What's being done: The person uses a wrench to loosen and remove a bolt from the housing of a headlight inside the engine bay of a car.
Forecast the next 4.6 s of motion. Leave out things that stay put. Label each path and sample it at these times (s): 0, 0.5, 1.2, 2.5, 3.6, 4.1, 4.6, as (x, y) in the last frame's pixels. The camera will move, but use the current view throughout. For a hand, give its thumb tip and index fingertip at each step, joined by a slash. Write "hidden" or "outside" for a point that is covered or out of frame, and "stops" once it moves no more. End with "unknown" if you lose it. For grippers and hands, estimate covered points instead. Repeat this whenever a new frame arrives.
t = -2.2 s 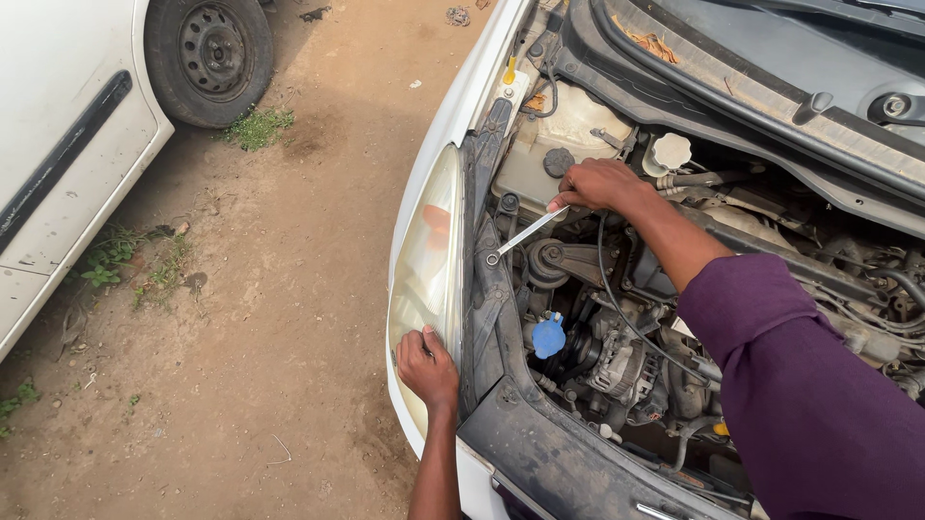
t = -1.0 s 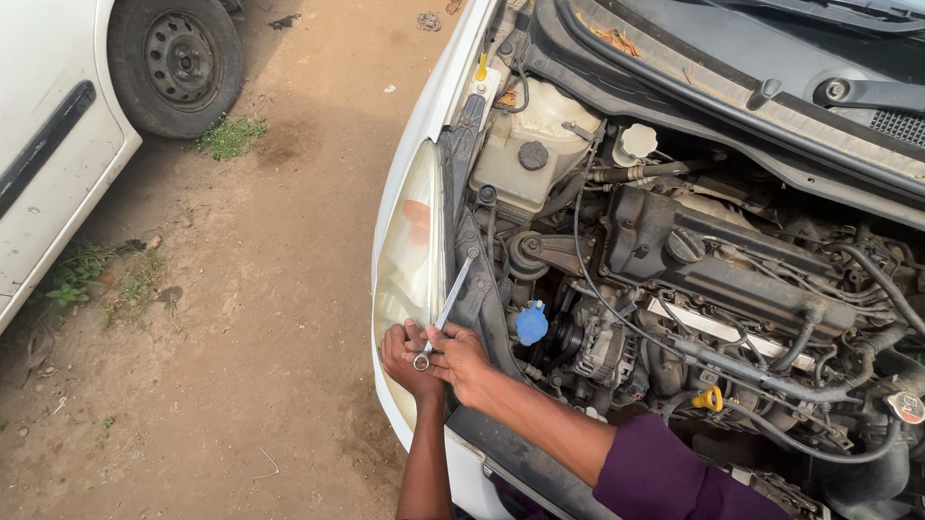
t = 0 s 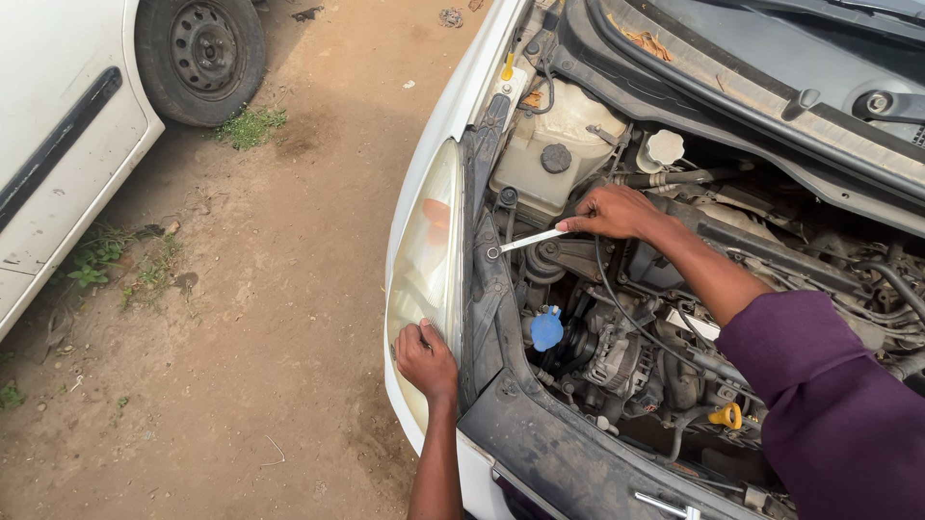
silver ring wrench: (538, 238) (532, 230) (517, 307) (527, 236) (529, 226) (541, 251) (468, 306)
right hand: (562, 233)/(587, 231) (553, 220)/(592, 214) (519, 322)/(525, 346) (554, 232)/(558, 239) (553, 211)/(557, 214) (564, 252)/(582, 262) (456, 313)/(448, 327)

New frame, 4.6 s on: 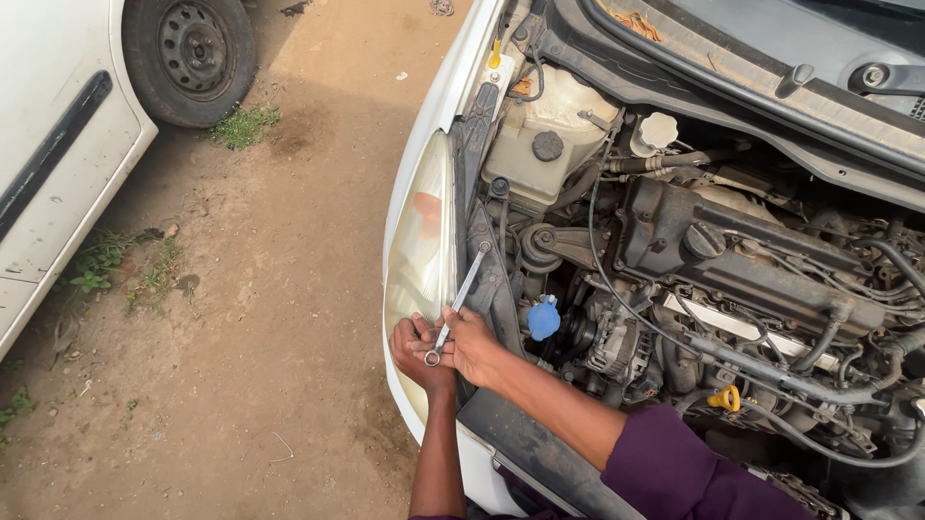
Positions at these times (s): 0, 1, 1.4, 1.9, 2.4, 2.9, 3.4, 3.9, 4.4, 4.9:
silver ring wrench: (458, 302) (450, 302) (511, 233) (518, 238) (517, 225) (517, 224) (465, 306) (466, 304) (517, 238) (522, 230)
right hand: (446, 309)/(439, 323) (440, 312)/(431, 326) (539, 251)/(538, 268) (540, 229)/(552, 237) (537, 212)/(555, 217) (534, 213)/(546, 206) (459, 321)/(450, 335) (463, 321)/(449, 337) (540, 240)/(578, 258) (536, 225)/(575, 225)

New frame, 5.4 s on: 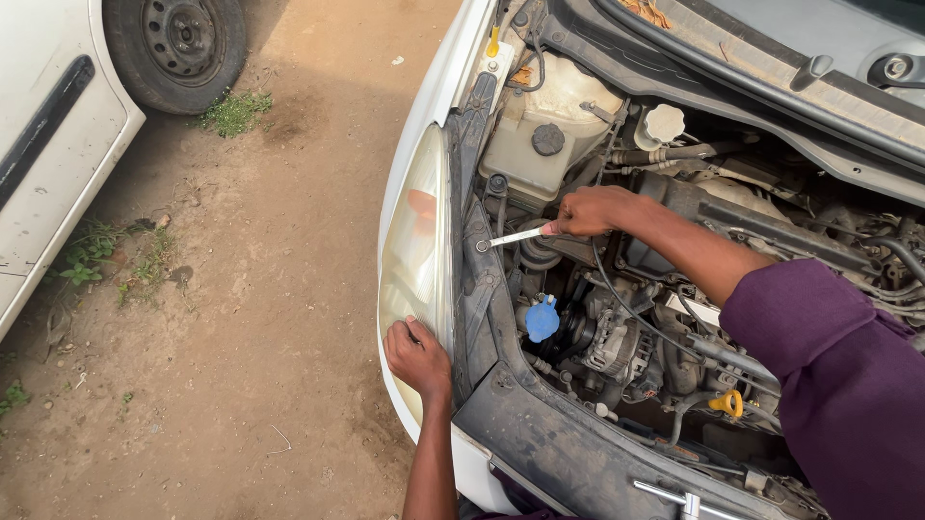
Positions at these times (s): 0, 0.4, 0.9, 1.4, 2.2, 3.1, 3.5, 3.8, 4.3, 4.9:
silver ring wrench: (528, 234) (468, 302) (449, 293) (521, 260) (524, 220) (463, 305) (461, 304) (459, 281) (536, 232) (526, 224)
right hand: (544, 233)/(591, 232) (461, 309)/(450, 337) (438, 303)/(421, 326) (546, 260)/(568, 274) (544, 209)/(559, 209) (460, 313)/(449, 328) (458, 313)/(441, 318) (459, 299)/(441, 311) (553, 230)/(564, 231) (542, 220)/(555, 215)

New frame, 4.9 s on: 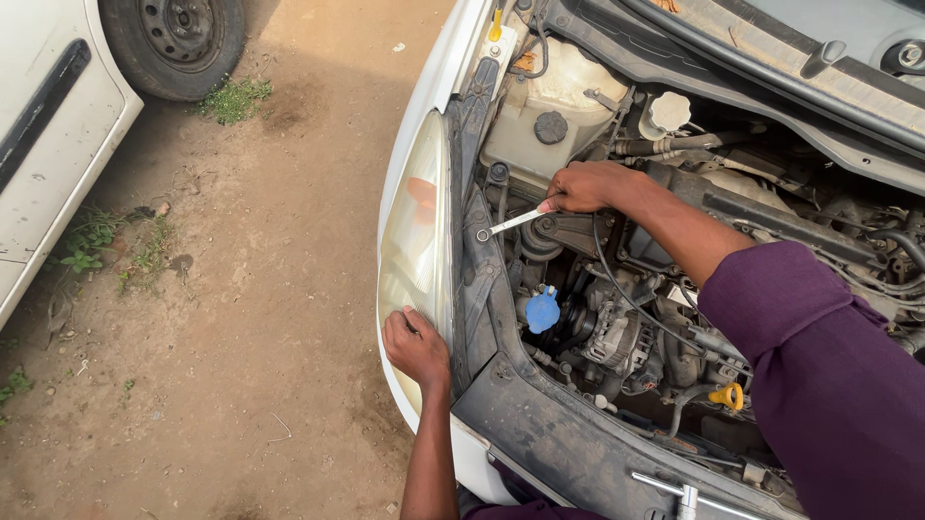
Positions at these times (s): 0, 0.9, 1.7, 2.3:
silver ring wrench: (525, 217) (452, 295) (539, 227) (518, 210)
right hand: (541, 212)/(554, 207) (451, 303)/(438, 317) (552, 228)/(571, 220) (532, 208)/(555, 198)

